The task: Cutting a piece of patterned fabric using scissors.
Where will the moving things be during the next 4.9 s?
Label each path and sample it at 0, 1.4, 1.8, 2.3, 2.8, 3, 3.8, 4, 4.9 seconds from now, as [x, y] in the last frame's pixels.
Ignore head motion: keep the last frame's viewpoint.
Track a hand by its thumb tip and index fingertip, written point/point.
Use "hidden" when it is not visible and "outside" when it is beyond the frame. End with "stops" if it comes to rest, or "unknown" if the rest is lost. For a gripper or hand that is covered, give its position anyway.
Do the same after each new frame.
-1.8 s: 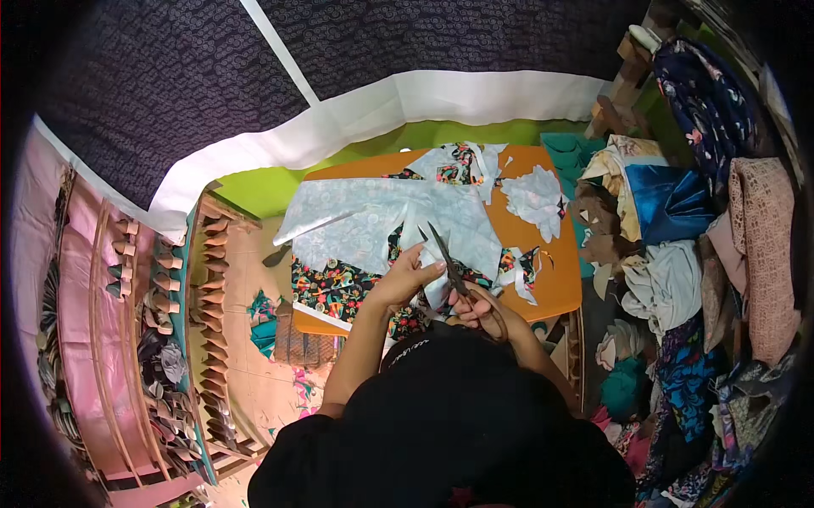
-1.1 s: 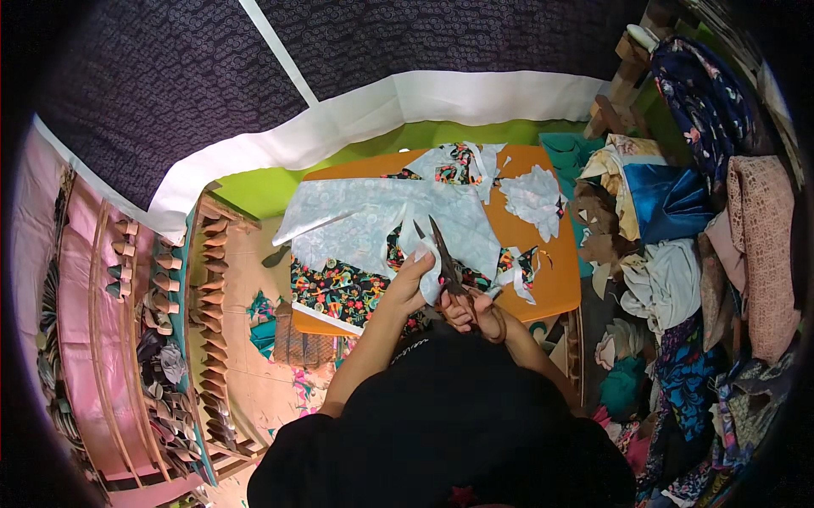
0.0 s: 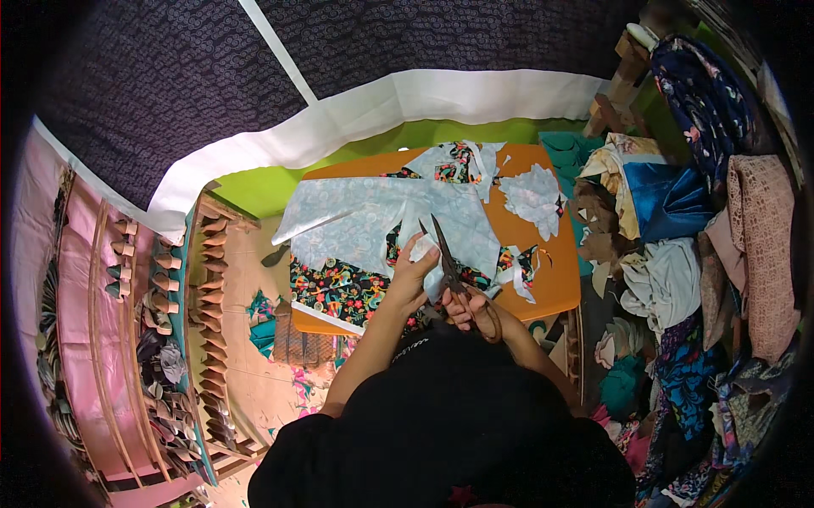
large metal scissors: [453, 276] [455, 273] [456, 272] [457, 271] [455, 276] [455, 275] [461, 271] [461, 269] [491, 220]
left hand: [437, 248]/[435, 233] [442, 257]/[440, 240] [446, 262]/[443, 243] [448, 267]/[442, 240] [442, 279]/[435, 251] [443, 278]/[434, 250] [446, 279]/[438, 252] [447, 277]/[440, 251] [459, 283]/[455, 225]
right hand: [456, 304]/[451, 301] [471, 299]/[456, 300] [486, 297]/[455, 300] [462, 296]/[456, 297] [460, 299]/[458, 303] [461, 298]/[457, 303] [469, 288]/[466, 295] [473, 288]/[469, 301] [472, 251]/[486, 253]

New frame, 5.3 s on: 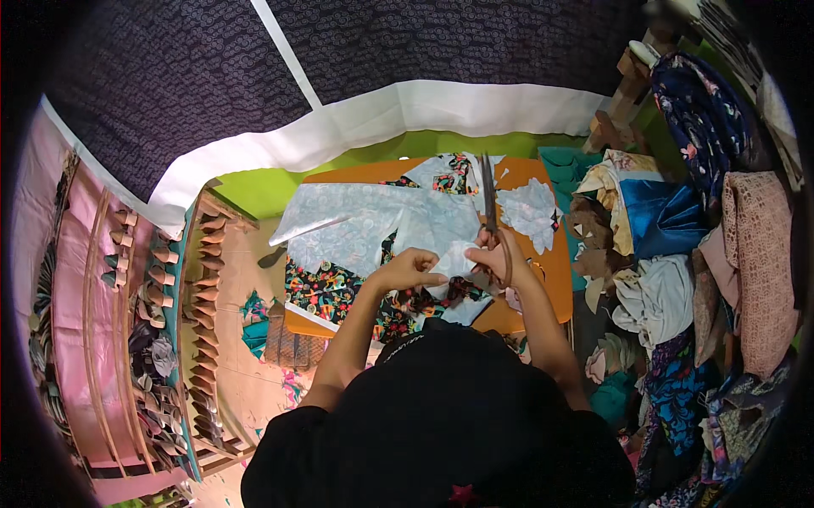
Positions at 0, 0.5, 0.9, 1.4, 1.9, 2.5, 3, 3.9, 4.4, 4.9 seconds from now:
large metal scissors: [492, 226] [520, 225] [528, 232] [512, 236] [507, 256] [470, 283] [461, 282] [453, 281] stops
left hand: [441, 281]/[437, 273] [427, 242]/[426, 233] [430, 260]/[428, 231] [453, 261]/[467, 274] [452, 257]/[445, 240] [430, 240]/[403, 225] [440, 259]/[407, 237] [434, 256]/[402, 227] stops
right hand: [466, 253]/[481, 248] [487, 239]/[503, 236] [497, 240]/[512, 236] [479, 245]/[494, 246] [470, 267]/[481, 269] [482, 299]/[460, 302] [478, 295]/[451, 302] stops

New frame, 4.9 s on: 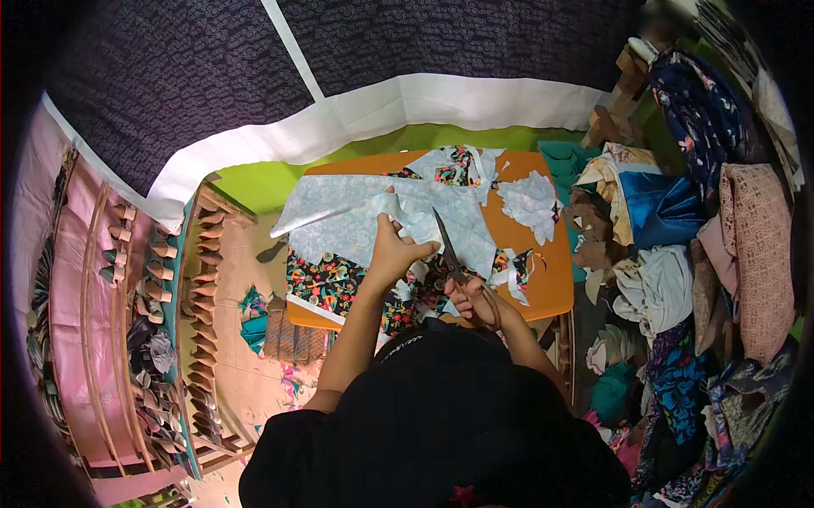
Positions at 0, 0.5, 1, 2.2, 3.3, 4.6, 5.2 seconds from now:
left hand: [433, 243]/[403, 216] [436, 241]/[412, 216] [426, 243]/[425, 214] [431, 256]/[429, 225] [436, 272]/[438, 227] [429, 263]/[424, 246] [438, 244]/[428, 242]
right hand: [478, 283]/[450, 293] [460, 286]/[453, 296] [482, 291]/[447, 305] [460, 305]/[455, 305] [458, 301]/[454, 305] [458, 292]/[460, 301] [473, 289]/[450, 291]

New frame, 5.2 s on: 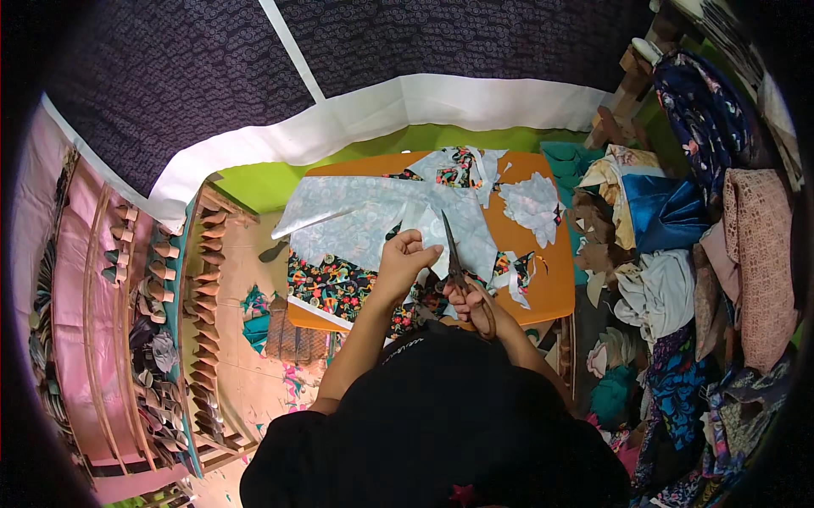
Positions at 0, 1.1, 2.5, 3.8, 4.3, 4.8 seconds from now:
left hand: [438, 248]/[428, 246] [445, 243]/[437, 244] [445, 256]/[454, 255] [447, 270]/[448, 261] [447, 279]/[446, 274] [440, 260]/[425, 263]
right hand: [473, 294]/[450, 295] [457, 286]/[449, 291] [487, 302]/[445, 298] [483, 303]/[445, 306] [490, 305]/[451, 306] [482, 308]/[453, 303]

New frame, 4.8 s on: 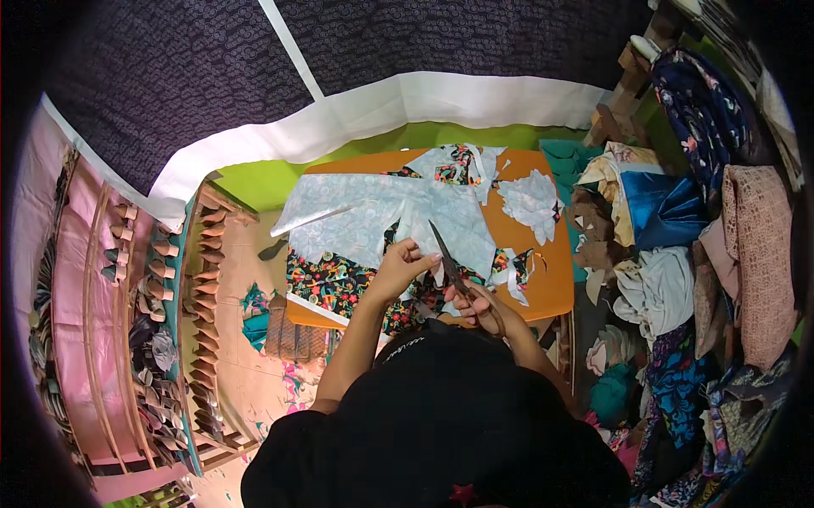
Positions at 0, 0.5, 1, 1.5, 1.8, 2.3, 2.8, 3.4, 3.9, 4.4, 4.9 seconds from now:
large metal scissors: [454, 273] [453, 274] [452, 274] [452, 275] [450, 274] [479, 274] [482, 270] [452, 271] stops
left hand: [439, 256]/[424, 259] [442, 255]/[444, 252] [438, 256]/[445, 252] [437, 268]/[435, 266] [440, 273]/[427, 275] [430, 257]/[419, 256] [421, 243]/[421, 247] [433, 242]/[429, 243] [435, 242]/[423, 248] stops
right hand: [480, 304]/[452, 299] [491, 295]/[443, 305] [495, 294]/[442, 305] [468, 303]/[455, 306] [460, 304]/[456, 307] [464, 300]/[481, 289] [470, 297]/[493, 283] [468, 293]/[447, 291] [456, 284]/[440, 288] [459, 287]/[447, 289] [457, 286]/[451, 291]

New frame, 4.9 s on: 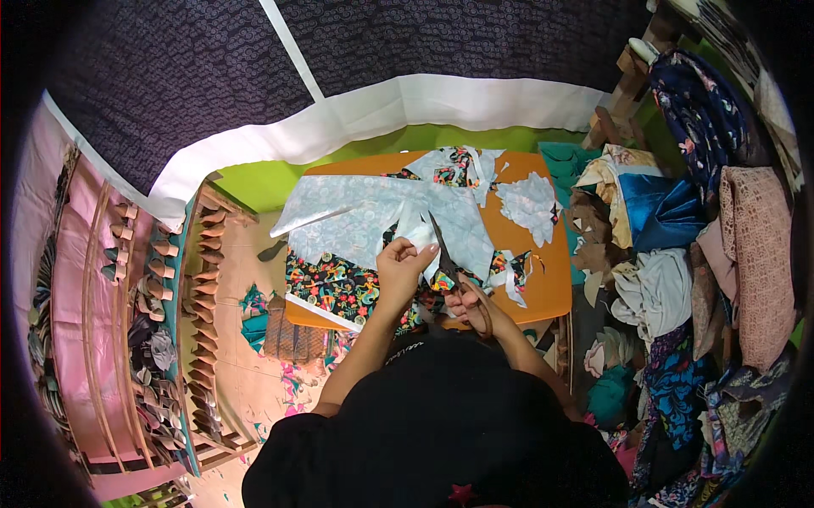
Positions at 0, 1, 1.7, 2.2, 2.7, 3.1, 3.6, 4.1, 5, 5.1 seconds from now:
large metal scissors: [449, 267] [451, 267] [453, 266] [454, 266] [453, 266] [453, 267] [453, 266] [454, 267] [494, 258] [508, 255]
left hand: [433, 246]/[422, 251] [433, 246]/[420, 251] [438, 252]/[424, 254] [441, 255]/[430, 257] [436, 261]/[430, 257] [438, 264]/[426, 260] [437, 267]/[424, 263] [438, 272]/[425, 263] [447, 255]/[433, 230] [455, 252]/[448, 232]
right hand: [454, 287]/[448, 292] [457, 296]/[455, 294] [453, 292]/[456, 291] [458, 287]/[455, 291] [462, 281]/[458, 289] [459, 290]/[460, 295] [461, 291]/[462, 292] [464, 290]/[465, 297] [475, 276]/[481, 276] [481, 270]/[490, 268]

